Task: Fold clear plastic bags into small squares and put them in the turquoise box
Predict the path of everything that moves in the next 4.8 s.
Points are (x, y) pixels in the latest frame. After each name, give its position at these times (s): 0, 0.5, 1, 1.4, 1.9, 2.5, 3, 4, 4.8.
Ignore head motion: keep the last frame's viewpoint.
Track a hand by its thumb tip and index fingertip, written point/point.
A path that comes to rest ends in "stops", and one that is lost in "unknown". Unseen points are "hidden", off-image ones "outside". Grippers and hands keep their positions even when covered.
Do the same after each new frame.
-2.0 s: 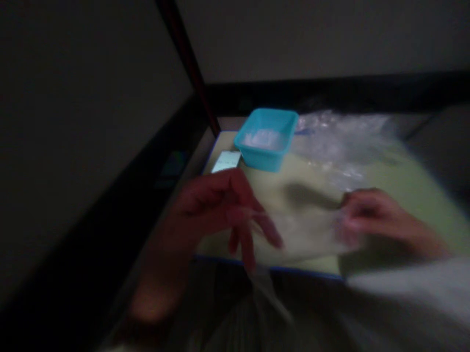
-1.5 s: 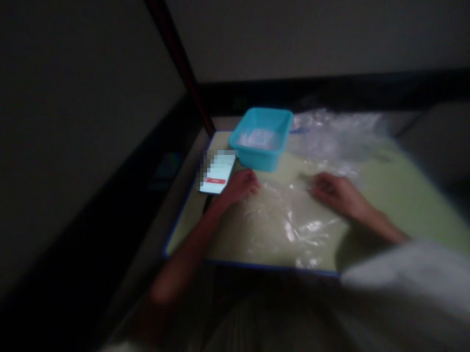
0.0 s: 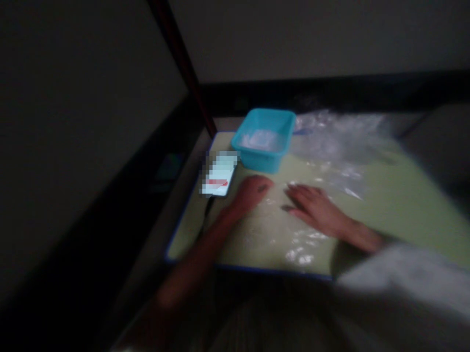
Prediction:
clear plastic bag: (281, 223) (282, 224) (285, 223) (286, 222) (287, 221) (283, 214) (287, 209) (290, 204) (293, 204)
left hand: (267, 189)/(272, 190) (286, 211)/(284, 187) (277, 221)/(273, 188) (268, 213)/(264, 186) (284, 212)/(281, 184) (289, 282)/(288, 254) (286, 231)/(287, 236) (307, 249)/(298, 217) (290, 249)/(287, 215)
right hand: (289, 213)/(285, 194) (288, 211)/(285, 188) (294, 209)/(292, 186) (300, 208)/(298, 181) (303, 209)/(297, 183) (317, 234)/(322, 242) (317, 224)/(318, 231) (309, 247)/(301, 219) (333, 234)/(321, 208)

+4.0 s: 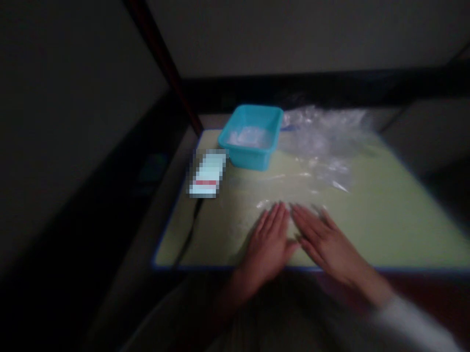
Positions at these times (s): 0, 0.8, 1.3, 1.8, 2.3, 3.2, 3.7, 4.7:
clear plastic bag: (281, 200) (284, 200) (281, 211) (274, 211) (286, 228) (281, 225) stops
left hand: (299, 243)/(289, 213) (282, 245)/(278, 211) (260, 228)/(255, 204) (305, 274)/(306, 240) (264, 229)/(266, 206) (256, 231)/(266, 228) (256, 233)/(266, 229) (255, 231)/(263, 225)
right hand: (300, 241)/(292, 214) (322, 226)/(310, 203) (324, 259)/(302, 244) (319, 238)/(300, 228) (307, 209)/(293, 197) (307, 255)/(310, 259) (310, 268)/(300, 258) (327, 258)/(311, 231)

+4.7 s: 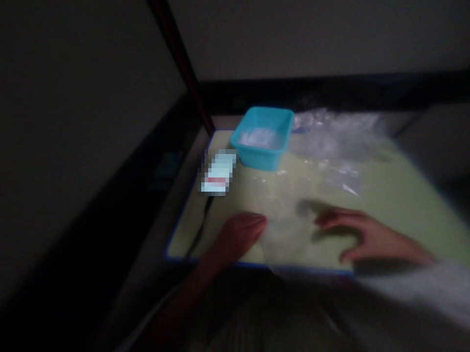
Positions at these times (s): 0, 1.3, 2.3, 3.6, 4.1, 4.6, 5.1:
clear plastic bag: (288, 223) (285, 205) (286, 200) stops
left hand: (263, 230)/(270, 225) (257, 215)/(263, 205) (259, 208)/(254, 188) (263, 186)/(260, 170) (270, 199)/(268, 179) (282, 205)/(277, 183) (282, 209)/(274, 183)
right hand: (335, 260)/(319, 234) (315, 217)/(313, 219) (312, 201)/(316, 187) (313, 189)/(310, 186) (313, 192)/(308, 188) (291, 207)/(290, 183) (293, 212)/(292, 183)

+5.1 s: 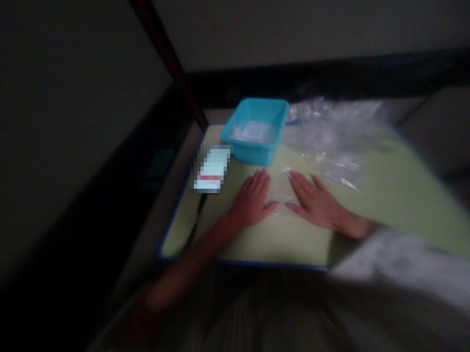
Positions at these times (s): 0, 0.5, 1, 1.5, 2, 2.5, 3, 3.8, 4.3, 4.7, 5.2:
clear plastic bag: (283, 193) (284, 192) (285, 192) (285, 210) (282, 205) (284, 208) (284, 208) (282, 203) (282, 204) (282, 209) (278, 204)
left hand: (278, 204)/(271, 179) (264, 224)/(271, 202) (258, 205)/(265, 200) (258, 188)/(250, 194) (255, 187)/(251, 167) (252, 188)/(255, 182) (256, 191)/(261, 189) (294, 257)/(303, 222) (293, 266)/(304, 229) (279, 248)/(289, 224) (257, 220)/(259, 204)
right hand: (290, 207)/(289, 178) (309, 218)/(308, 219) (316, 198)/(309, 197) (303, 184)/(305, 182) (312, 205)/(317, 200) (311, 189)/(307, 190) (335, 217)/(317, 219) (330, 220)/(317, 219) (327, 223)/(307, 220) (319, 212)/(303, 213) (310, 206)/(302, 207)

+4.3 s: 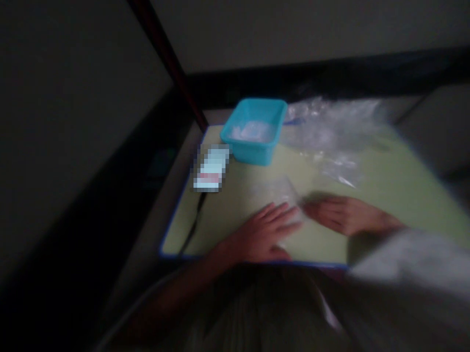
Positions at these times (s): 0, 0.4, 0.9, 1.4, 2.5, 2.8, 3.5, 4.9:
clear plastic bag: (281, 202) (281, 207) (277, 202) (273, 199) (277, 196) (277, 196) (283, 191) (282, 191)
left hand: (292, 263)/(303, 227) (277, 246)/(287, 222) (255, 218)/(258, 203) (250, 207)/(248, 194) (284, 177)/(287, 164) (286, 176)/(286, 162) (283, 178)/(288, 167) (301, 207)/(293, 183)
right hand: (324, 220)/(305, 218) (317, 210)/(301, 211) (308, 204)/(301, 206) (296, 190)/(301, 192) (295, 188)/(294, 177) (296, 188)/(294, 177) (302, 187)/(300, 181) (296, 192)/(287, 173)

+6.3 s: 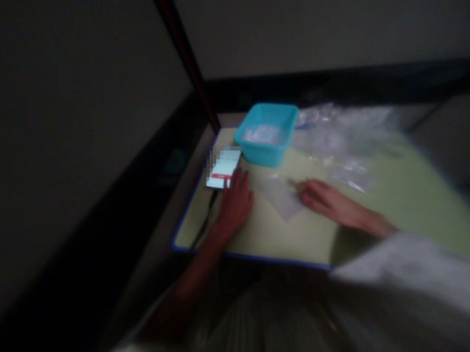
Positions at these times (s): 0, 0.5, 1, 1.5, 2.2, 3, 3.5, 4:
left hand: (252, 194)/(251, 174) (274, 221)/(281, 213) (275, 226)/(281, 212) (270, 213)/(280, 210) (268, 200)/(267, 180) (271, 203)/(271, 184) (282, 216)/(279, 193) (282, 218)/(279, 194)
right hand: (305, 199)/(298, 195) (305, 216)/(303, 220) (303, 217)/(295, 217) (302, 221)/(293, 213) (296, 193)/(296, 181) (282, 221)/(276, 189) (282, 224)/(276, 191) (283, 227)/(277, 191)

